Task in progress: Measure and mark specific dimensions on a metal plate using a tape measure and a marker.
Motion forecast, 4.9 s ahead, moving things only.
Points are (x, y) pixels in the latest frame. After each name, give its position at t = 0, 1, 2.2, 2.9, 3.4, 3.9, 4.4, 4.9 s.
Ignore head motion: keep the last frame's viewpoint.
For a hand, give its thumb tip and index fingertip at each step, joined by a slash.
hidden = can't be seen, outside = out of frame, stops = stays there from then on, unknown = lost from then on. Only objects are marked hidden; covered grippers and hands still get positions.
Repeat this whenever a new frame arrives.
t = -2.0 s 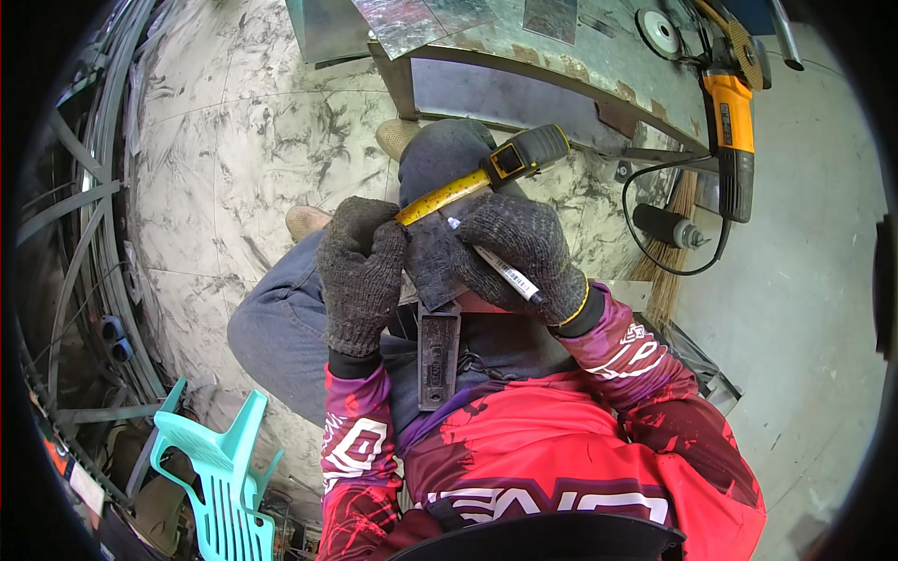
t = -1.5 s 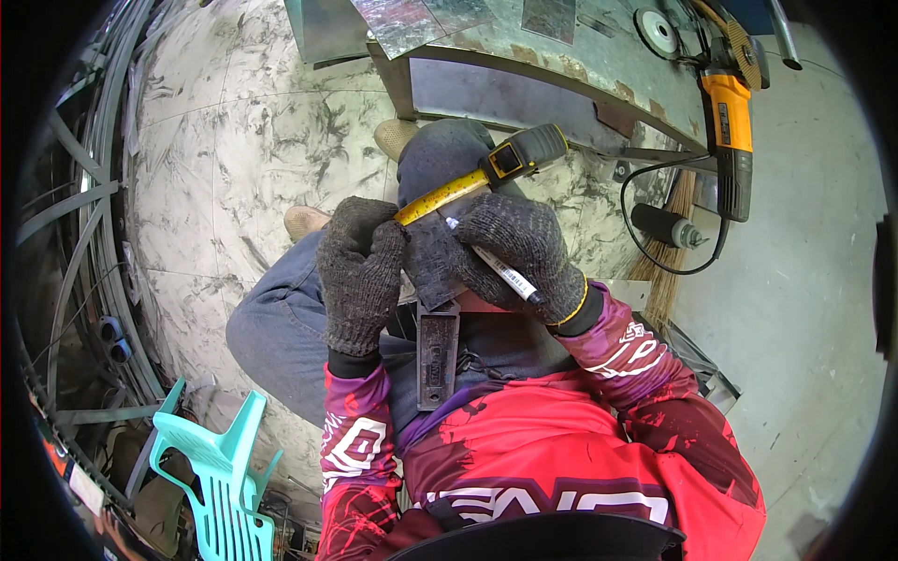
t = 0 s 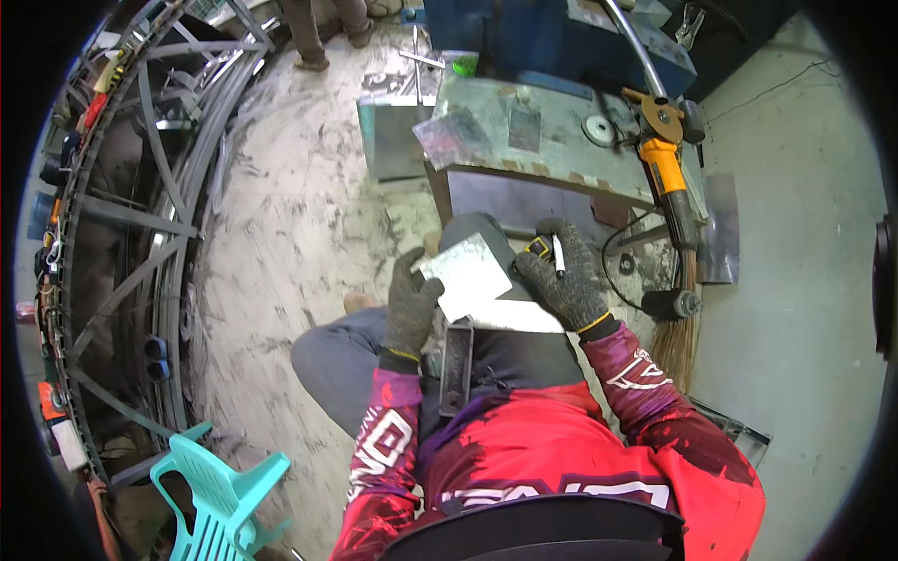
yellow and black tape measure: (539, 251) (559, 139) stops
white marker pen: (558, 255) (527, 241) (546, 230) (528, 263) (543, 263) (543, 269) (538, 270) (526, 252)
steel try square with black handle: (462, 331) (462, 331) (369, 318) (420, 339) (424, 344) (431, 345) (427, 342) (437, 324)
square galvanized metal plate: (467, 276) (480, 297) (453, 230) (428, 277) (437, 277) (445, 277) (436, 278) (448, 271)
left hand: (438, 285)/(422, 250) (449, 284)/(448, 243) (375, 328)/(322, 298) (418, 342)/(429, 330) (424, 346)/(429, 344) (435, 355)/(439, 354) (427, 348)/(432, 349) (431, 320)/(447, 311)
right hand: (522, 260)/(544, 235) (501, 271)/(491, 238) (508, 259)/(497, 240) (492, 290)/(476, 267) (491, 308)/(492, 290) (487, 315)/(490, 293) (483, 317)/(486, 293) (575, 237)/(570, 226)

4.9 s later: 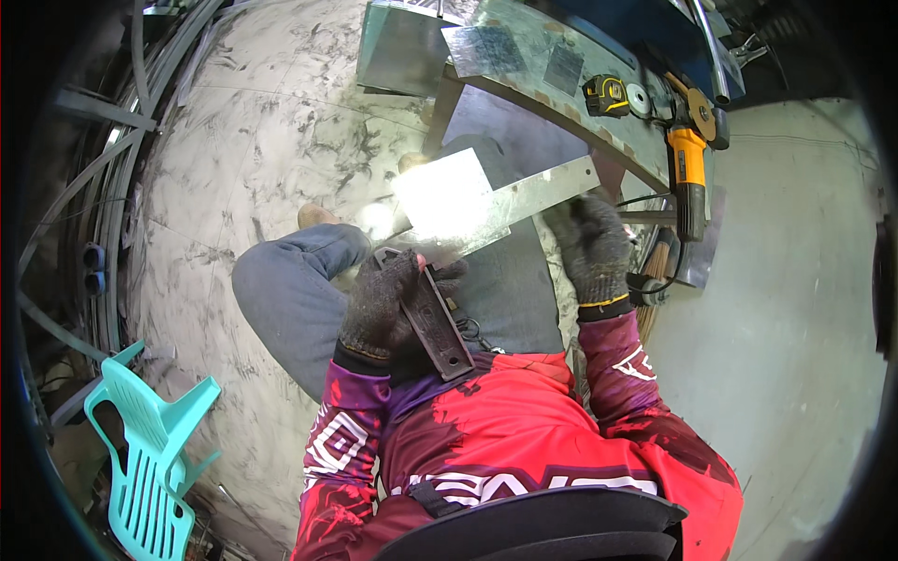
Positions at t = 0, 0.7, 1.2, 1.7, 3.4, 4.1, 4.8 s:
white marker pen: (547, 201) (530, 173) (532, 172) (535, 172) (532, 148) (532, 154) (477, 192)
steel try square with black handle: (420, 259) (438, 249) stops
square galvanized metal plate: (446, 199) (475, 209) (472, 208) (473, 207) (474, 210) (474, 213) (470, 232)
left hand: (415, 254)/(433, 247) (435, 249)/(453, 242) (436, 248)/(454, 239) (432, 250)/(450, 239) (435, 254)/(452, 242) (429, 253)/(448, 242) (438, 255)/(445, 246)
right hand: (592, 201)/(587, 187) (498, 175)/(492, 147) (500, 176)/(494, 148) (503, 174)/(500, 147) (496, 161)/(494, 151) (497, 172)/(490, 166) (461, 217)/(446, 190)

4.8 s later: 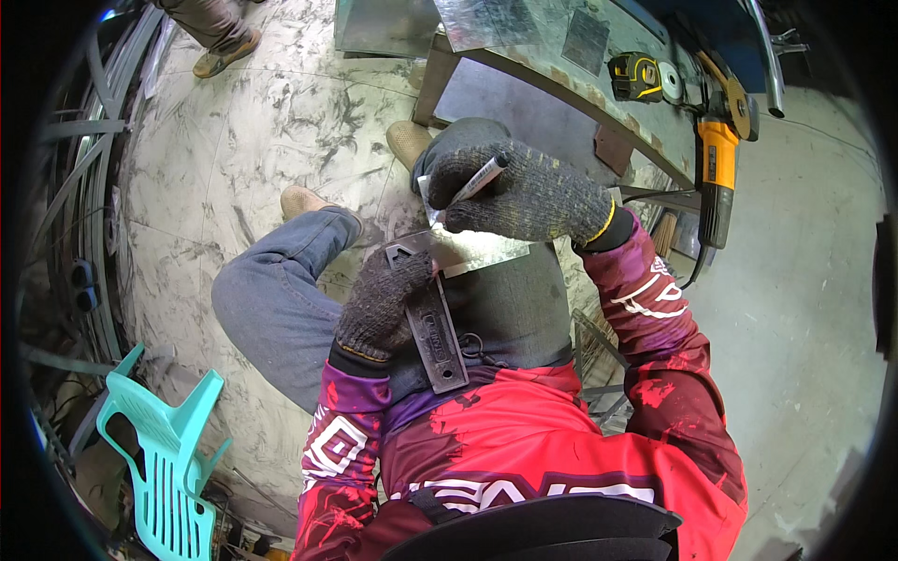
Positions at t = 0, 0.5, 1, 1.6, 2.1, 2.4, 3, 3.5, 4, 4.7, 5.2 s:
white marker pen: (474, 185) (481, 179) (537, 166) (592, 150) (581, 240) (578, 271) (598, 229) (590, 130) (479, 230) (455, 231) (451, 232)
steel try square with black handle: (428, 264) (429, 264) (434, 262) (434, 261) (444, 271) (448, 287) (456, 295) stops
square galvanized metal plate: (467, 234) (469, 231) (468, 208) (470, 204) (470, 196) (465, 198) (426, 139) (480, 128) (457, 24) (475, 20) (484, 17)
left hand: (431, 264)/(439, 250) (424, 265)/(432, 252) (423, 260)/(439, 247) (427, 258)/(443, 239) (426, 245)/(451, 239) (413, 204)/(435, 200) (422, 176)/(428, 151) (424, 143)/(443, 127) (426, 50)/(388, 37) (453, 54)/outside (480, 59)/(500, 10)
right hand: (457, 217)/(437, 183) (469, 201)/(447, 191) (510, 199)/(498, 186) (559, 184)/(548, 172) (554, 226)/(565, 204) (556, 258)/(562, 240) (567, 226)/(579, 199) (549, 131)/(563, 95) (463, 243)/(465, 200) (432, 256)/(436, 203) (429, 257)/(431, 198)

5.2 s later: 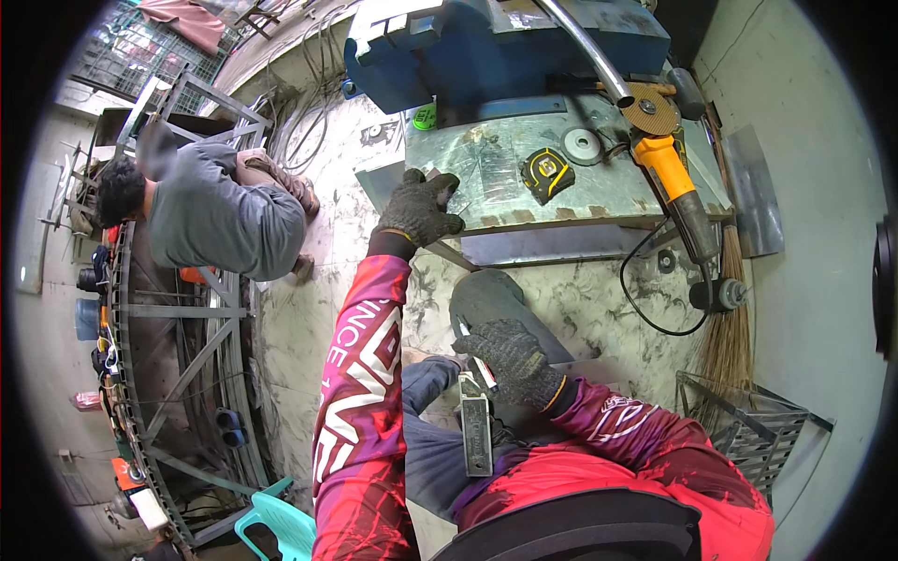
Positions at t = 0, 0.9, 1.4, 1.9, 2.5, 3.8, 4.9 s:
square galvanized metal plate: (445, 192) (443, 201) (440, 209) (439, 216) (411, 202) (435, 208) (432, 204)
left hand: (454, 229)/(450, 181) (434, 242)/(425, 172) (440, 248)/(429, 186) (445, 250)/(437, 199) (441, 204)/(388, 175) (442, 244)/(418, 173) (445, 242)/(425, 188)

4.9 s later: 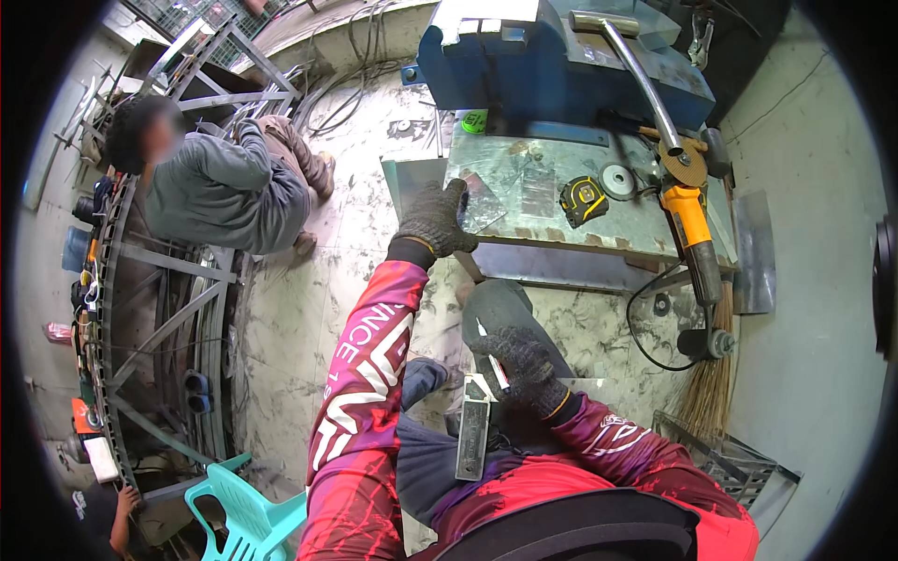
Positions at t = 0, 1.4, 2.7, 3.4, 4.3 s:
white marker pen: (494, 362) (495, 351) (568, 344) (540, 313) (519, 280)
square galvanized metal plate: (467, 206) (448, 52) (468, 304) (503, 329) (506, 328)
left hand: (470, 244)/(460, 188) (409, 53)/(409, 39) (451, 327)/(445, 306) (492, 350)/(479, 338) (498, 348)/(484, 332)
right hand: (485, 374)/(476, 342) (485, 367)/(478, 340) (550, 337)/(550, 326) (514, 340)/(532, 288) (505, 294)/(520, 252)

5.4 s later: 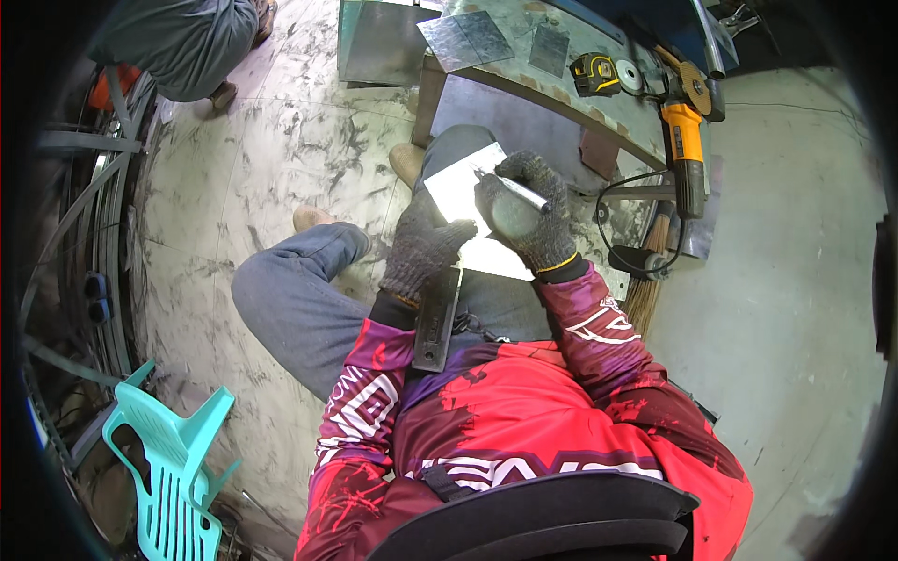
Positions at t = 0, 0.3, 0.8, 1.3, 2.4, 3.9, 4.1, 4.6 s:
white marker pen: (515, 189) (509, 190) (516, 194) (525, 210) (543, 224) (587, 250) (559, 200) (532, 161)
steel try square with black handle: (446, 278) (446, 278) (446, 278) (446, 278) (446, 278) (440, 265) (423, 248) (429, 215)
left hand: (470, 224)/(453, 197) (471, 223)/(453, 194) (468, 218)/(456, 203) (471, 224)/(454, 190) (467, 220)/(462, 198) (425, 250)/(429, 251) (416, 231)/(422, 236) (427, 197)/(428, 196)
right hand: (485, 186)/(500, 177) (481, 189)/(492, 180) (486, 190)/(497, 183) (496, 199)/(507, 199) (503, 222)/(513, 209) (564, 238)/(569, 231) (533, 194)/(541, 176) (519, 164)/(506, 136)

